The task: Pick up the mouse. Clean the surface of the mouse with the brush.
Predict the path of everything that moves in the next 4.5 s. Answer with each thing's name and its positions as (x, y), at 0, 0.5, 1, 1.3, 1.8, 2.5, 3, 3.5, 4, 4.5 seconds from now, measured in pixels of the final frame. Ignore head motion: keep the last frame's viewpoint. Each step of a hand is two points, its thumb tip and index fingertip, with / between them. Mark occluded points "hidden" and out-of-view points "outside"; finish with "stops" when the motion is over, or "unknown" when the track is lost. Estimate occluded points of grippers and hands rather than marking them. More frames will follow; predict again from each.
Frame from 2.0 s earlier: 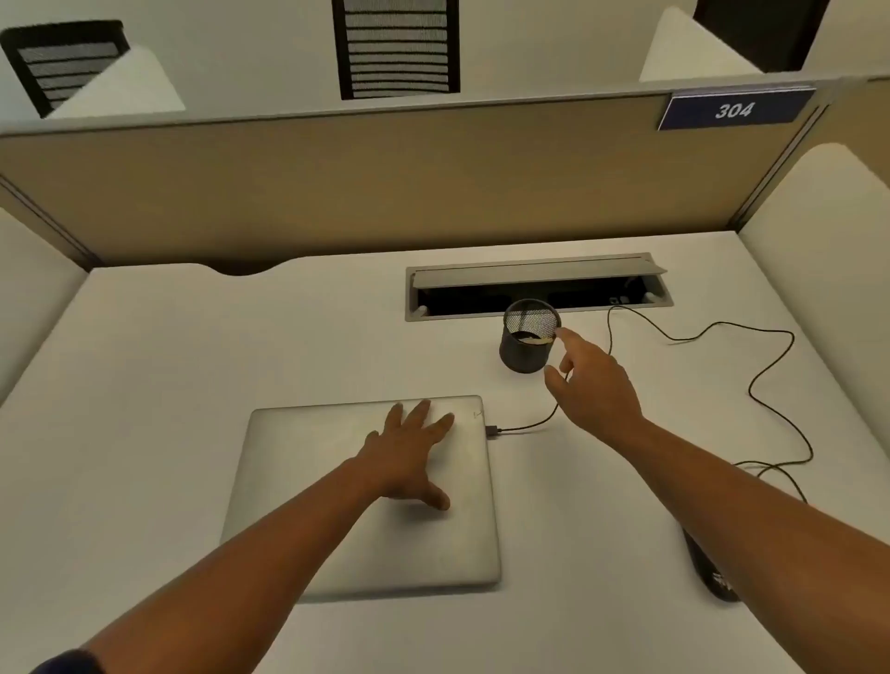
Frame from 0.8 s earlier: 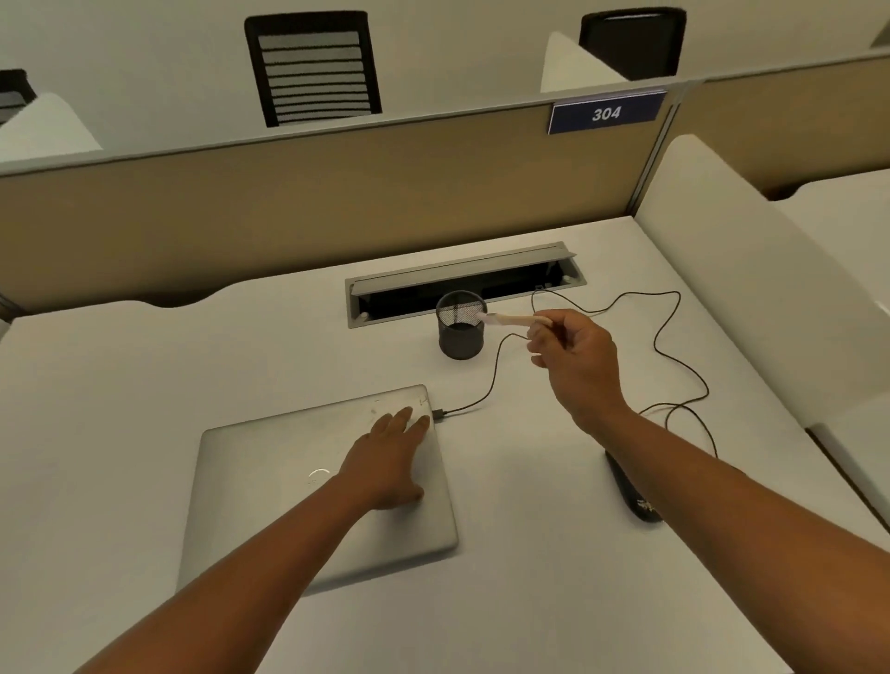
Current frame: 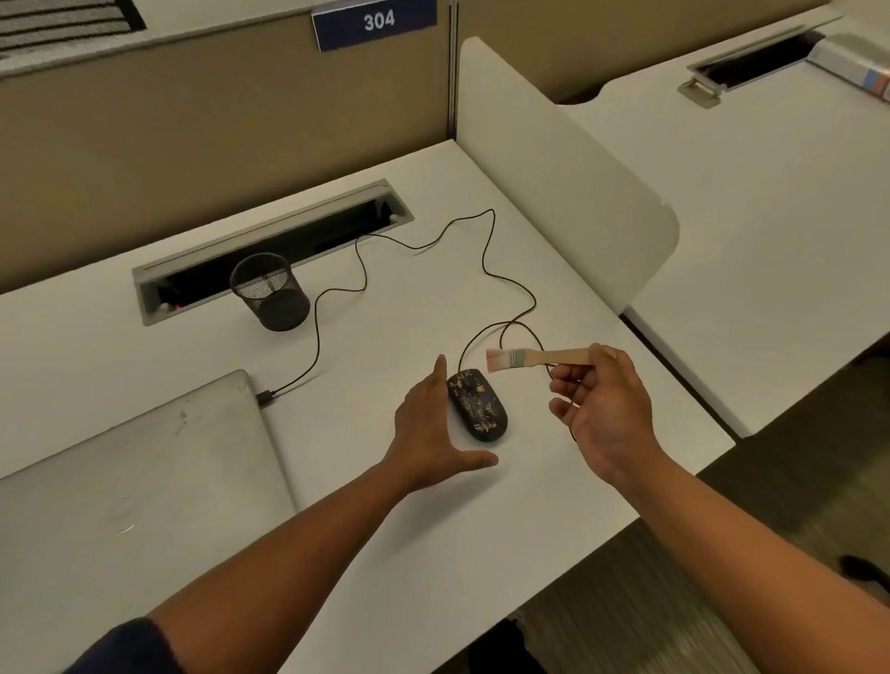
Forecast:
small wooden-handled brush: (551, 357) (578, 360) (591, 367) (639, 419) outside outside outside outside outside outside
black wired mouse: (477, 404) (481, 404) (487, 403) (515, 441) (661, 640) outside outside outside outside outside
left hand: (501, 458)/(437, 356) (507, 442)/(445, 354) (512, 445)/(456, 349) (531, 505)/(497, 369) outside/(693, 538) outside outside outside outside outside
right hand: (596, 350)/(580, 352) (616, 355)/(608, 360) (622, 365)/(611, 366) (674, 431)/(663, 428) outside outside outside outside outside outside

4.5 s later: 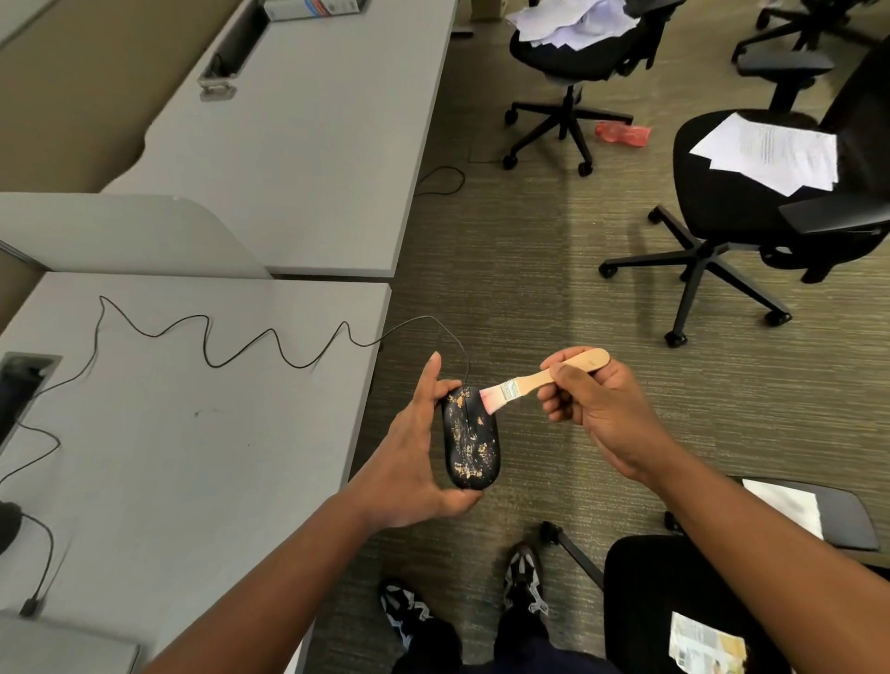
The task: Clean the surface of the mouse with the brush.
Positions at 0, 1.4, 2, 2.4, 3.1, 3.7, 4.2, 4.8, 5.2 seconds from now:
small wooden-handled brush: (545, 377) (548, 377) (526, 379) (537, 390) (521, 395) (521, 397) (517, 389) (533, 375) (527, 385)
black wired mouse: (471, 438) (477, 452) (486, 471) (491, 472) (494, 476) (491, 471) (490, 468) stops
left hand: (480, 498)/(435, 356) (487, 518)/(440, 370) (498, 537)/(453, 381) (499, 538)/(451, 380) (502, 542)/(453, 385) (502, 536)/(450, 380) (499, 530)/(443, 374) stops
right hand: (556, 370)/(543, 372) (553, 371)/(542, 371) (523, 370)/(520, 376) (531, 384)/(527, 388) (511, 377)/(519, 395) (523, 401)/(513, 396) (510, 392)/(505, 392) (537, 376)/(533, 375) (530, 392)/(526, 386)

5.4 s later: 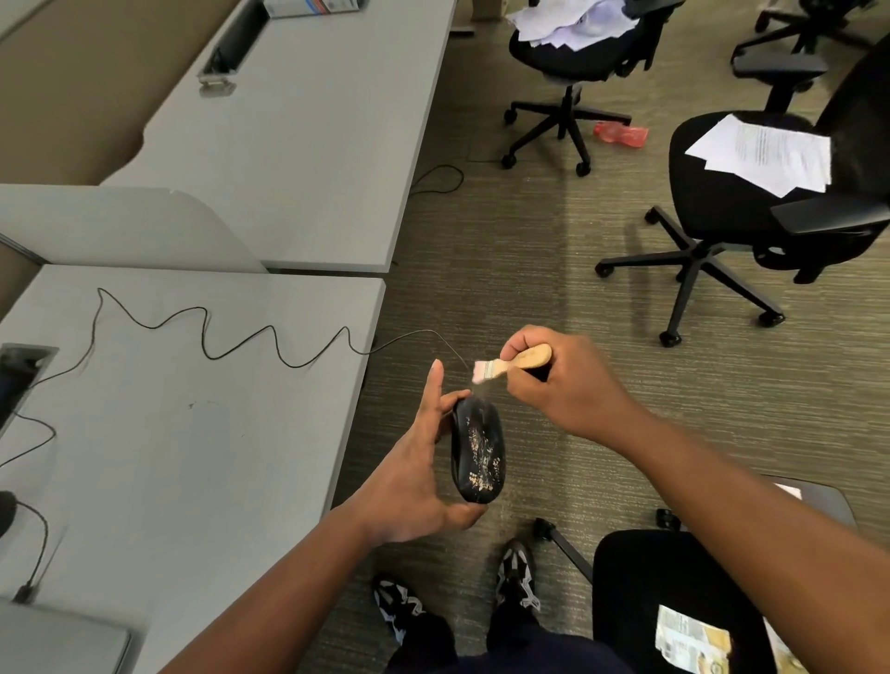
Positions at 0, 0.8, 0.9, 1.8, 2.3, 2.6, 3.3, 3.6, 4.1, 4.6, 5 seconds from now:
small wooden-handled brush: (512, 364) (537, 362) (541, 372) (520, 380) (535, 367) (518, 373) (517, 390) (535, 381) (533, 396) (541, 392) (527, 400)
black wired mouse: (477, 450) (482, 446) (482, 446) (494, 454) (495, 452) (491, 450) (476, 434) (470, 427) (466, 418) (459, 413) (458, 413)
left hand: (485, 511)/(432, 364) (491, 508)/(440, 361) (491, 507)/(440, 360) (501, 515)/(449, 368) (502, 515)/(444, 368) (500, 512)/(441, 366) (485, 492)/(428, 353) (482, 486)/(425, 347) (482, 475)/(426, 341) (477, 469)/(412, 342) (474, 470)/(408, 344)
right hand: (513, 377)/(508, 373) (540, 369)/(531, 365) (545, 372)/(534, 370) (520, 376)/(520, 378) (533, 366)/(536, 375) (517, 374)/(522, 381) (521, 396)/(510, 393) (533, 387)/(521, 381) (538, 401)/(521, 398) (535, 391)/(531, 393) (530, 394)/(524, 396)

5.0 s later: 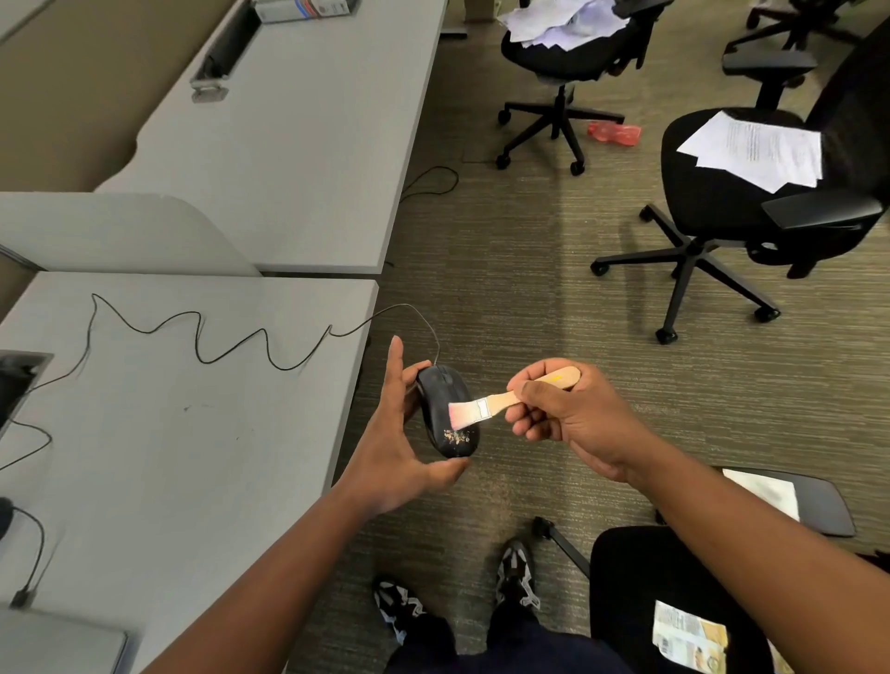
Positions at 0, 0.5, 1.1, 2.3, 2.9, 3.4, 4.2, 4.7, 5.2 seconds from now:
small wooden-handled brush: (515, 397) (526, 386) (520, 402) (535, 412) (538, 398) (492, 413) (496, 380) (491, 411) (509, 392)
left hand: (464, 468)/(397, 344) (467, 472)/(396, 344) (463, 471)/(393, 348) (476, 475)/(420, 356) (472, 471)/(418, 360) (475, 477)/(429, 362) (465, 482)/(418, 361) (464, 483)/(412, 359) (466, 490)/(424, 366)
right hand: (518, 391)/(512, 393) (527, 386)/(519, 380) (522, 390)/(515, 394) (534, 413)/(524, 415) (536, 393)/(526, 398) (494, 397)/(492, 403) (494, 373)/(489, 375) (485, 402)/(486, 412) (509, 377)/(508, 380)

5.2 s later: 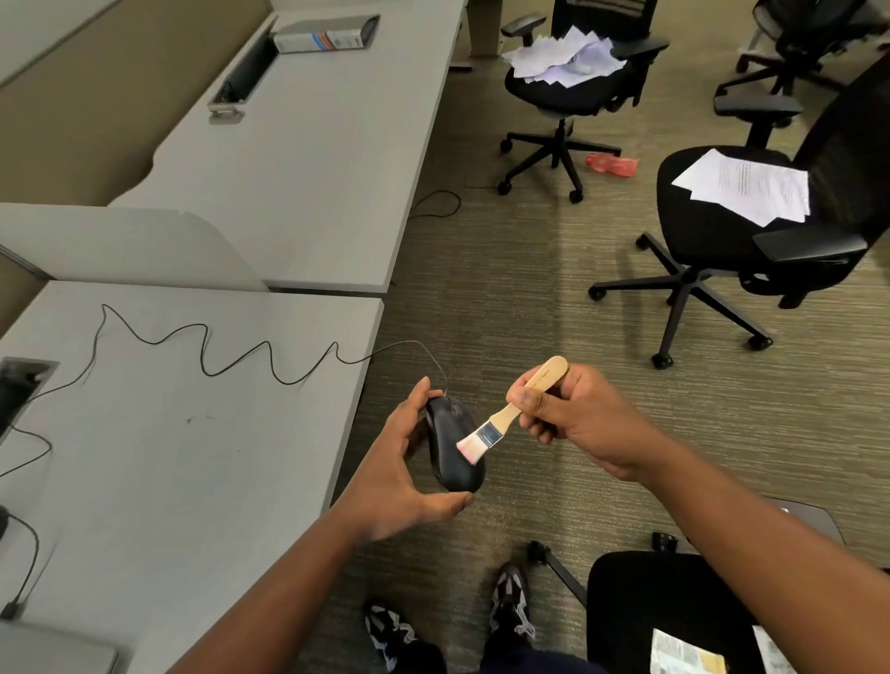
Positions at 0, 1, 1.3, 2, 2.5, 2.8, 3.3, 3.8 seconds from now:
small wooden-handled brush: (513, 410) (503, 399) (501, 403) (502, 396) (501, 385) (515, 387) (502, 381) (510, 373)
black wired mouse: (455, 445) (460, 454) (455, 455) (453, 455) (459, 463) (457, 462) (463, 471) (462, 472)
left hand: (470, 505)/(430, 382) (472, 516)/(444, 398) (470, 516)/(446, 400) (458, 517)/(422, 382) (463, 528)/(427, 388) (460, 528)/(426, 388) (465, 537)/(433, 391) (466, 540)/(438, 396)
right hand: (514, 395)/(513, 398) (505, 398)/(490, 388) (503, 401)/(488, 391) (505, 376)/(495, 390) (498, 384)/(491, 387) (513, 383)/(508, 390) (502, 368)/(498, 380) (509, 361)/(505, 372)

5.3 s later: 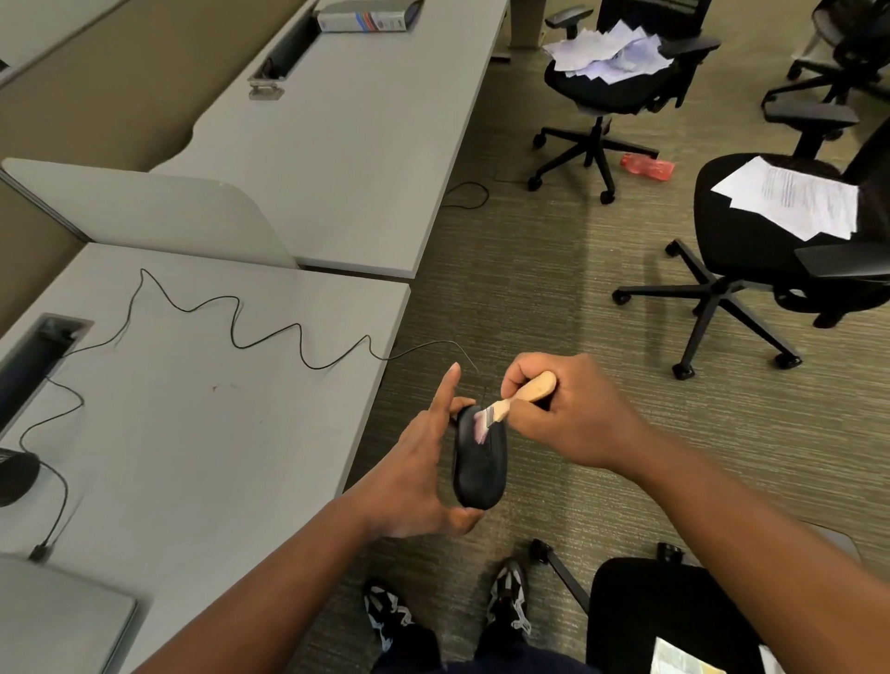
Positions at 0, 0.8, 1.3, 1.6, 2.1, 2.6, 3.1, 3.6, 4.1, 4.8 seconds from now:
small wooden-handled brush: (512, 404) (516, 389) (505, 403) (504, 412) (502, 404) (503, 400) (522, 388) (519, 388) (511, 390) (541, 381)
left hand: (481, 522)/(451, 366) (483, 521)/(443, 367) (482, 527)/(441, 368) (482, 526)/(439, 368) (486, 528)/(440, 368) (487, 527)/(434, 370) (488, 519)/(424, 367) stops
right hand: (512, 411)/(512, 412) (513, 396)/(517, 399) (503, 403)/(506, 407) (505, 406)/(507, 413) (499, 403)/(505, 410) (500, 395)/(505, 409) (519, 383)/(525, 399) (516, 385)/(522, 401) (506, 387)/(514, 400) (540, 377)/(539, 389)

